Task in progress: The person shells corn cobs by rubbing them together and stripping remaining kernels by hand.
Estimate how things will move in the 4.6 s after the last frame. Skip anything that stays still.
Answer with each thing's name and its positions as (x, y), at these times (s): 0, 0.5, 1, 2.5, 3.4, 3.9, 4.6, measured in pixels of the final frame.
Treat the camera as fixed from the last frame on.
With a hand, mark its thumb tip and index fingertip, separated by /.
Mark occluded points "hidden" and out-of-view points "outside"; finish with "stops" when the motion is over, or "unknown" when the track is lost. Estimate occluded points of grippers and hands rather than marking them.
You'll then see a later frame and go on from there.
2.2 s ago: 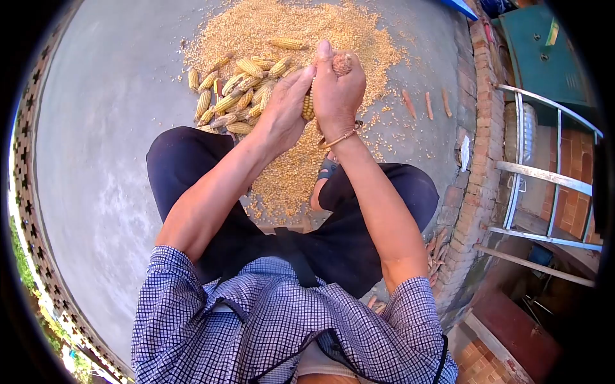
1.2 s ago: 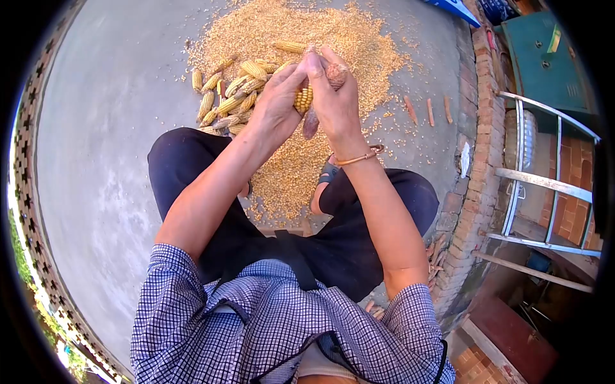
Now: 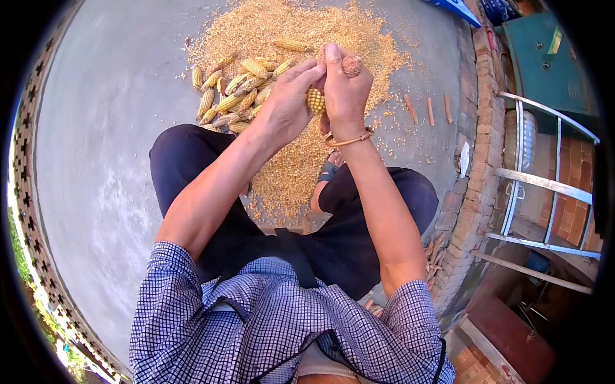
bare reddish corn cob: (341, 88) (325, 85) (330, 97) (335, 87) (336, 89) (337, 100) (357, 103)
left hand: (319, 62)/(329, 58) (317, 71)/(327, 68) (306, 56)/(318, 57) (315, 72)/(331, 70) (316, 73)/(328, 68) (313, 61)/(335, 61) (310, 64)/(333, 83)
right hand: (328, 47)/(324, 51) (299, 63)/(333, 52) (333, 43)/(314, 56) (322, 57)/(328, 61) (321, 61)/(317, 75) (342, 40)/(325, 64) (337, 60)/(334, 65)

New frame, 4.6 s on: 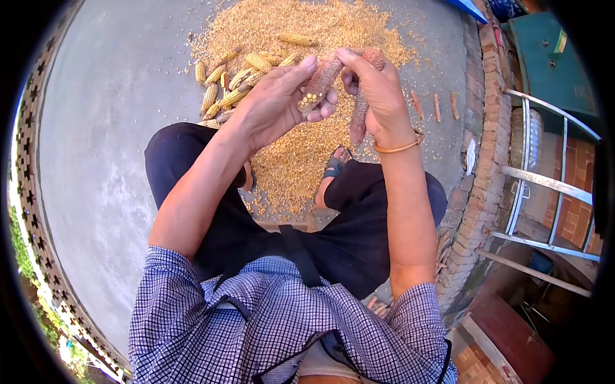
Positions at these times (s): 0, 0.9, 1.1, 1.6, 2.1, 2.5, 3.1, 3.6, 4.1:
bare reddish corn cob: (364, 98) (367, 97) (371, 96) (373, 92) (371, 92) (375, 93) (376, 92) stops
partly shelled corn cob: (322, 82) (328, 74) (332, 65) (331, 64) (326, 69) (322, 60) (315, 65) (314, 65) (315, 54)
left hand: (315, 57)/(339, 76) (305, 58)/(331, 82) (301, 51)/(332, 67) (300, 60)/(327, 61) (292, 58)/(323, 72) (279, 47)/(316, 47) (276, 49)/(310, 56) (275, 49)/(304, 56) (272, 44)/(301, 37)
right hand: (343, 53)/(340, 58) (358, 49)/(347, 50) (368, 46)/(353, 40) (369, 48)/(358, 39) (368, 51)/(356, 37) (374, 53)/(362, 35) (358, 60)/(348, 49) (351, 62)/(345, 51) (347, 72)/(347, 66)

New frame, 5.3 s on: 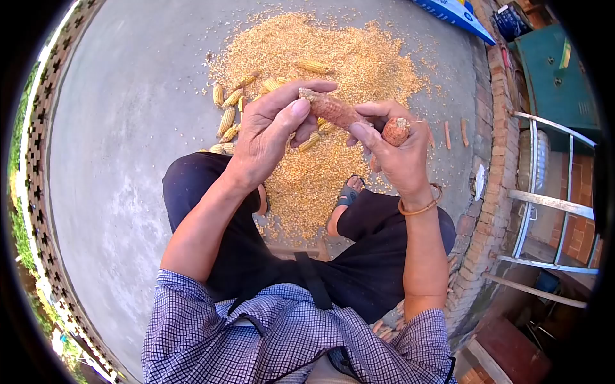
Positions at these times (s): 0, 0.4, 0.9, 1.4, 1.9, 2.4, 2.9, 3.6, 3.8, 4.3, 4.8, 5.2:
bare reddish corn cob: (393, 135) (398, 132) (415, 138) (419, 137) (416, 140) (420, 140) (460, 288) (455, 171) (411, 171) (415, 161) (413, 160) (406, 157)
partly shelled corn cob: (334, 109) (338, 105) (342, 98) (348, 99) (347, 104) (349, 106) hidden hidden hidden hidden hidden hidden
left hand: (305, 97)/(330, 89) (308, 109)/(328, 85) (305, 89)/(323, 80) (311, 97)/(326, 79) (311, 105)/(323, 79) (310, 104)/(321, 76) (265, 80)/(264, 55) (202, 64)/(216, 51) (232, 123)/(239, 118) (254, 138)/(259, 128) (245, 130)/(244, 117) (255, 131)/(249, 121)
right hand: (352, 130)/(354, 113) (353, 125)/(363, 110) (365, 123)/(380, 101) (372, 122)/(383, 102) (366, 130)/(380, 101) (374, 126)/(381, 106) (446, 279)/(449, 278) (441, 153)/(455, 132) (401, 161)/(404, 138) (399, 152)/(404, 130) (399, 152)/(401, 128) (391, 149)/(393, 124)

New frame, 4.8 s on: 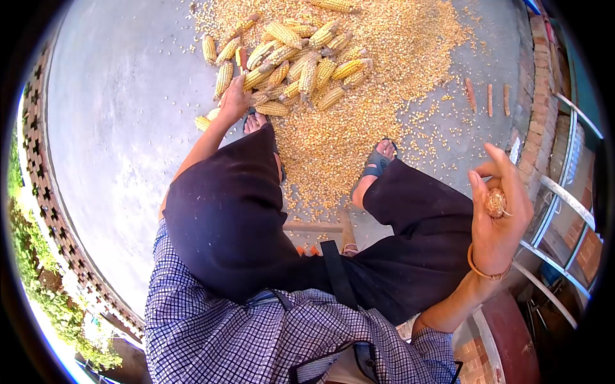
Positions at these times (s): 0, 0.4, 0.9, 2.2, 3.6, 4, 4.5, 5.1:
bare reddish corn cob: (495, 203) (488, 196) (482, 191) (509, 183) (501, 177) (503, 156) (492, 158) (493, 159)
plump yellow ear of corn: (256, 78) (256, 81) (239, 74) (442, 199) (425, 168) (431, 163) (423, 162) (416, 159)
left hand: (247, 90)/(244, 74) (259, 90)/(251, 78) (222, 87)/(241, 81) (428, 90)/(518, 197) (416, 190)/(444, 133) (442, 205)/(439, 139) (426, 193)/(414, 159) (420, 182)/(415, 142)
right hand: (476, 176)/(490, 145) (467, 170)/(480, 136) (469, 177)/(482, 149) (539, 128)/(503, 94) (510, 116)/(487, 133) (507, 103)/(481, 111) (489, 107)/(467, 129) (485, 111)/(460, 127)

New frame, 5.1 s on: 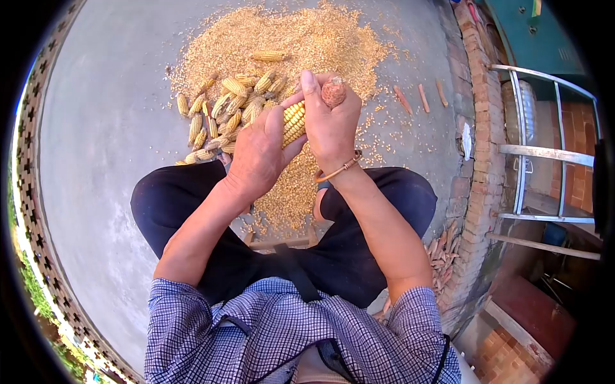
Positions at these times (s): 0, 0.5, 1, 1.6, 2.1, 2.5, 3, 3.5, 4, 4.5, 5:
bare reddish corn cob: (332, 98) (319, 114) (298, 102) (308, 100) (320, 111) (313, 117) (327, 112) (320, 100) (315, 112) (324, 119) (319, 110)
plump yellow ear of corn: (292, 123) (289, 120) (285, 130) (277, 119) (289, 118) (287, 122) (285, 128) (296, 143) (282, 139) (293, 133) (291, 125)
left hand: (303, 138)/(286, 112) (301, 133)/(294, 113) (290, 146)/(275, 127) (296, 132)/(280, 118) (301, 131)/(284, 111) (303, 135)/(305, 126) (300, 142)/(305, 129) (291, 157)/(292, 126) (280, 113)/(302, 132) (286, 109)/(305, 128) (295, 119)/(300, 107)
right hand: (303, 73)/(298, 90) (306, 64)/(296, 84) (282, 98)/(297, 106) (277, 85)/(283, 80) (298, 69)/(294, 72) (299, 69)/(288, 78) (308, 69)/(300, 71) (289, 91)/(300, 103) (282, 92)/(284, 107) (316, 70)/(300, 82) (298, 81)/(299, 101)

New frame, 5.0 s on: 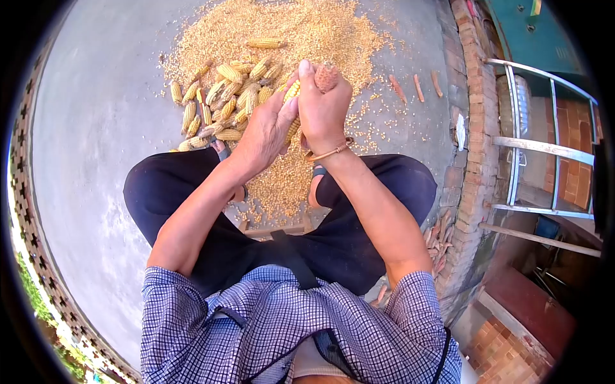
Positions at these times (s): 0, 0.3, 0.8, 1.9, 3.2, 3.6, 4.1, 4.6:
bare reddish corn cob: (322, 91) (323, 90) (322, 87) (317, 79) (311, 74) (303, 92) (315, 79) (310, 74)
plump yellow ear of corn: (292, 106) (292, 103) (293, 104) (289, 104) (286, 106) (277, 89) (287, 101) (284, 100)
left hand: (297, 99)/(301, 88) (285, 82)/(305, 97) (294, 93)/(295, 75) (281, 80)/(304, 100) (284, 84)/(299, 87) (264, 68)/(296, 80) (286, 84)/(297, 82) (288, 86)/(297, 87)
right hand: (301, 62)/(302, 82) (314, 48)/(301, 63) (304, 57)/(299, 76) (299, 48)/(295, 63) (287, 61)/(297, 68) (292, 45)/(286, 57) (298, 52)/(295, 72) (290, 53)/(291, 62)

